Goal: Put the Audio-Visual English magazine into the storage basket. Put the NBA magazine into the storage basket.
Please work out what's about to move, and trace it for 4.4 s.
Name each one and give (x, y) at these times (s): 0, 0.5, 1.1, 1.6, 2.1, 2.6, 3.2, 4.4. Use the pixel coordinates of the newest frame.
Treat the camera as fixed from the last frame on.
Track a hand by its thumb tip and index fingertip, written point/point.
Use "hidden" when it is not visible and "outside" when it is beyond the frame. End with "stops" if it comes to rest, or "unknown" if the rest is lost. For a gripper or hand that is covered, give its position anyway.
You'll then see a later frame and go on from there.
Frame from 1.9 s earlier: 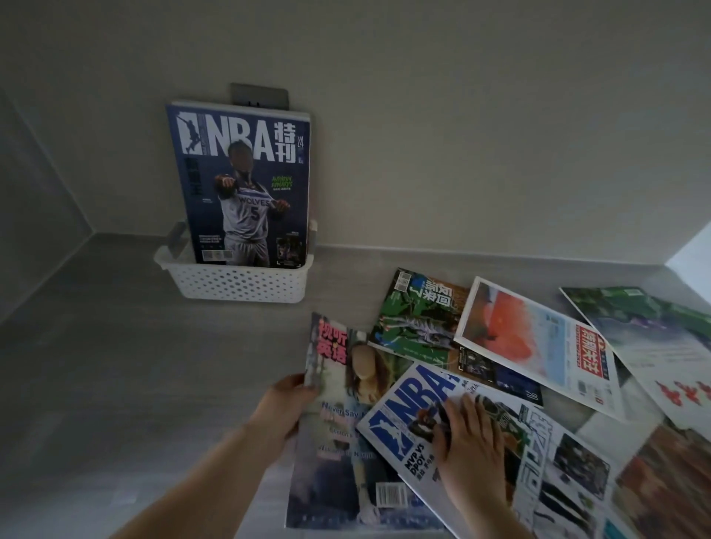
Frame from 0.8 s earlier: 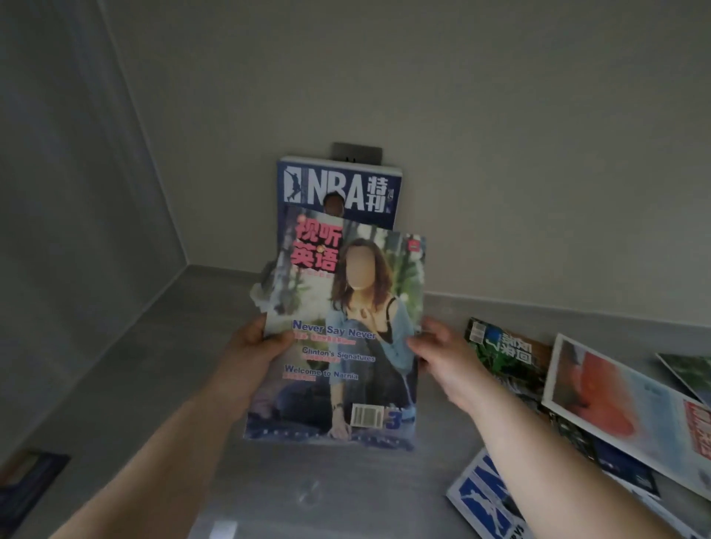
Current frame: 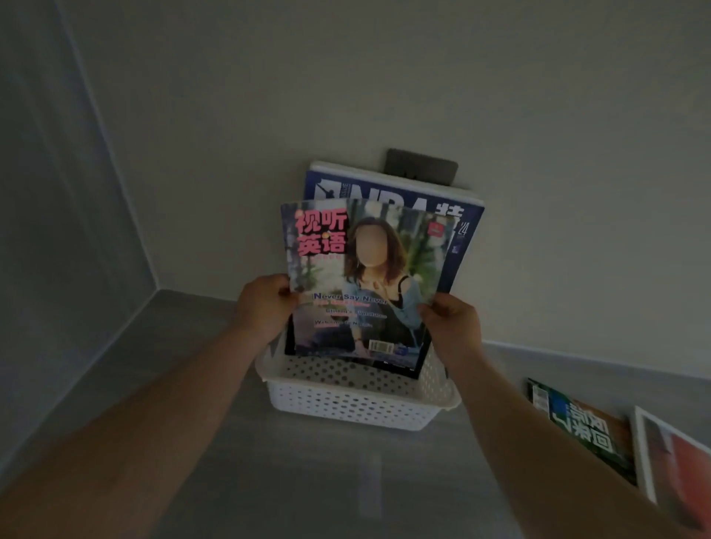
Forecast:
white NBA magazine with blue title: outside outside outside outside outside outside (487, 492) (370, 280)
left hand: (296, 290)/(292, 307) (295, 290)/(287, 281) (337, 372)/(343, 364) outside outside outside (373, 515)/(380, 521) (291, 287)/(295, 271)
right hand: (421, 307)/(414, 306) (414, 307)/(421, 313) (525, 396)/(514, 389) outside outside outside outside (420, 301)/(422, 297)

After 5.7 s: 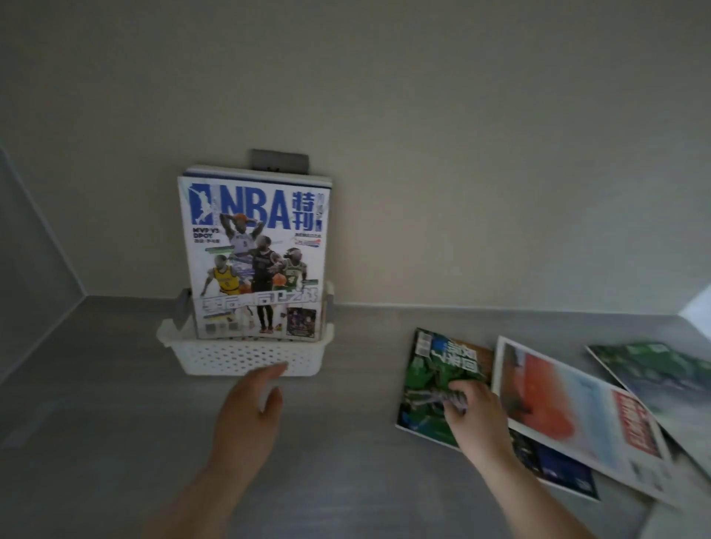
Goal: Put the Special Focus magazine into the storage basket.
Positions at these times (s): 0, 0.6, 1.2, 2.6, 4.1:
Special Focus magazine with red and blue cover: (581, 413) (581, 413) (552, 412) (460, 386) (253, 271)
left hand: (276, 388)/(287, 363) (486, 433)/(485, 411) (515, 376)/(491, 378) (411, 457)/(413, 435) (192, 286)/(194, 288)
right hand: (446, 400)/(447, 383) (627, 495)/(609, 532) (614, 527)/(604, 526) (499, 413)/(499, 399) (288, 283)/(290, 273)

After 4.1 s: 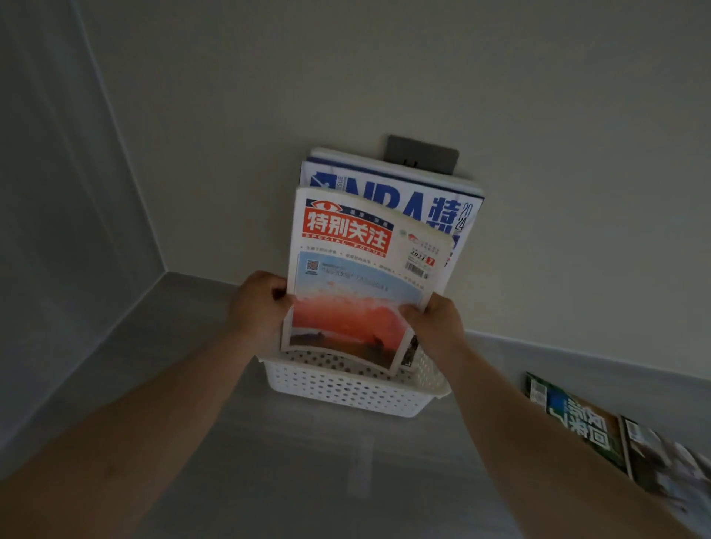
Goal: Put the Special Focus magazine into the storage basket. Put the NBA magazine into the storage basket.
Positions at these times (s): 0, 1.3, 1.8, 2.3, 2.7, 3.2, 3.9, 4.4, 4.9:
dark NBA magazine with green court cover: (580, 422) (580, 422) (590, 485) (582, 479) (619, 481) (535, 404) (447, 384) (423, 247) (364, 227)
left hand: (292, 291)/(292, 292) (430, 457)/(438, 441) (557, 502)/(542, 484) (570, 469)/(558, 469) (607, 469)/(625, 470) (528, 465)/(525, 433) (396, 532)/(420, 528) (273, 298)/(245, 256) (283, 257)/(291, 235)
right hand: (404, 307)/(402, 292) (642, 507)/(631, 483) outside outside outside outside (553, 483)/(556, 472) (503, 326)/(512, 307) (445, 245)/(434, 211)

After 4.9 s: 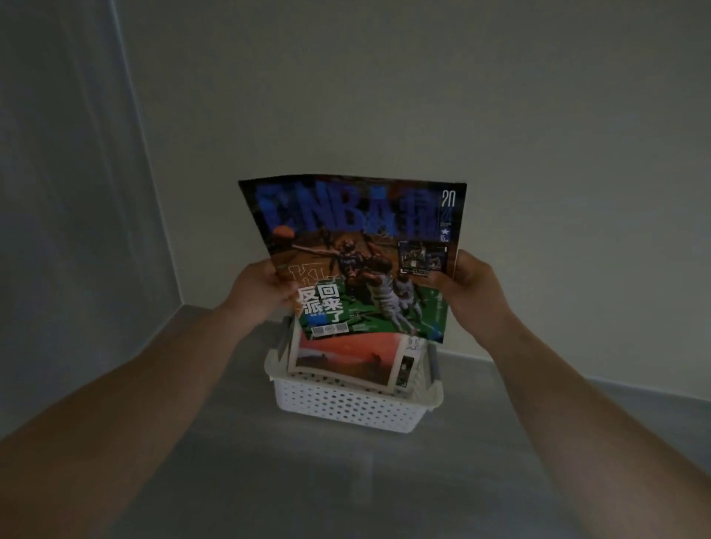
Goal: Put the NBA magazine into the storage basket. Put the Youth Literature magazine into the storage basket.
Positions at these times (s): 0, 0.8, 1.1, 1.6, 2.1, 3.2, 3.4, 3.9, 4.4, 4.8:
dark NBA magazine with green court cover: (361, 261) (365, 297) (369, 306) (371, 304) (371, 305) (354, 301) stops
Youth Literature magazine with woman and reaching hands: (680, 511) (680, 511) (680, 511) (680, 511) (680, 511) (680, 511) (680, 511) (680, 511) (680, 511) (689, 524)
left hand: (293, 287)/(300, 268) (296, 308)/(293, 305) (302, 309)/(300, 309) (307, 305)/(315, 277) (310, 319)/(308, 283) (374, 403)/(382, 396) (467, 505)/(479, 504) outside outside outside
right hand: (426, 274)/(416, 247) (417, 303)/(412, 283) (420, 309)/(416, 290) (417, 313)/(431, 299) (419, 315)/(423, 293) (542, 411)/(527, 395) (659, 515)/(633, 492) outside outside outside

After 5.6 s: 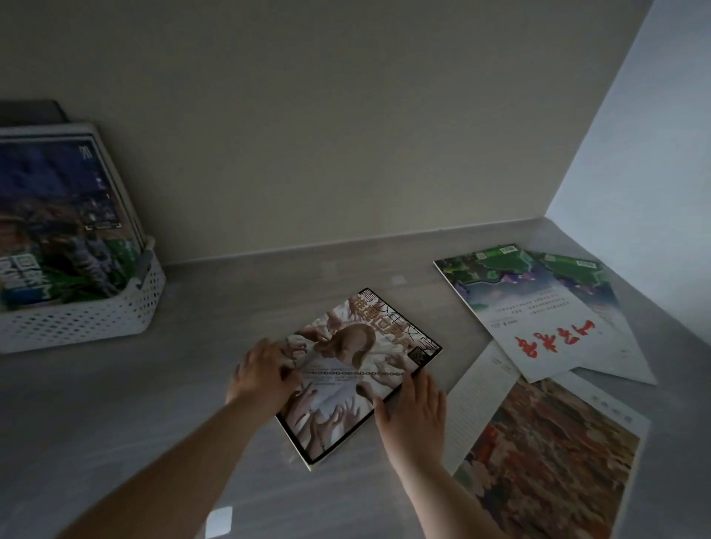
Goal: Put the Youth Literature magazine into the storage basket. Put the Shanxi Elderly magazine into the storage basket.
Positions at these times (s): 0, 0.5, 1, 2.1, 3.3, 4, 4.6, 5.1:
Youth Literature magazine with woman and reaching hands: (347, 370) (334, 378) (310, 314) (80, 231) (93, 248) (62, 246) stops
left hand: (296, 371)/(285, 347) (279, 371)/(280, 371) (214, 334)/(210, 322) outside outside (198, 356)/(218, 349) (362, 386)/(359, 361) (477, 323)/(497, 305)
right hand: (375, 385)/(413, 357) (377, 387)/(400, 358) (341, 334)/(347, 320) (73, 232)/(67, 227) (101, 253)/(107, 236) (332, 349)/(334, 338) (480, 409)/(491, 382) (473, 433)/(485, 407)

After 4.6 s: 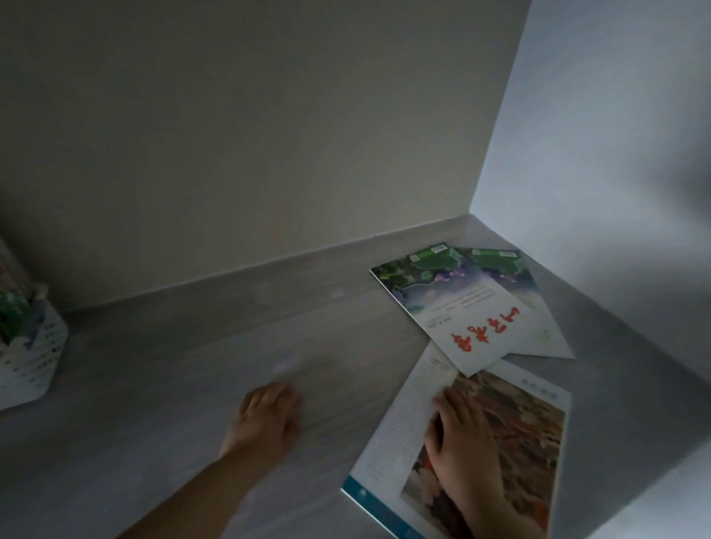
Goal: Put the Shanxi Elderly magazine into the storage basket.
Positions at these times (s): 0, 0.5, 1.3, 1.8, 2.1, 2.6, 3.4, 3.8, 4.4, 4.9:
Shanxi Elderly magazine with red calligraphy: (453, 303) (453, 303) (403, 304) (328, 374) (299, 402) (202, 386) outside outside outside outside
left hand: (303, 413)/(300, 385) (414, 326)/(431, 305) (399, 336)/(401, 328) (373, 399)/(366, 392) (312, 411)/(324, 399) (62, 401)/(79, 371) outside outside outside outside
right hand: (423, 414)/(432, 384) (420, 438)/(429, 409) (419, 450)/(429, 424) (371, 382)/(379, 365) (365, 379)/(356, 367) (238, 348)/(213, 333) outside outside outside outside

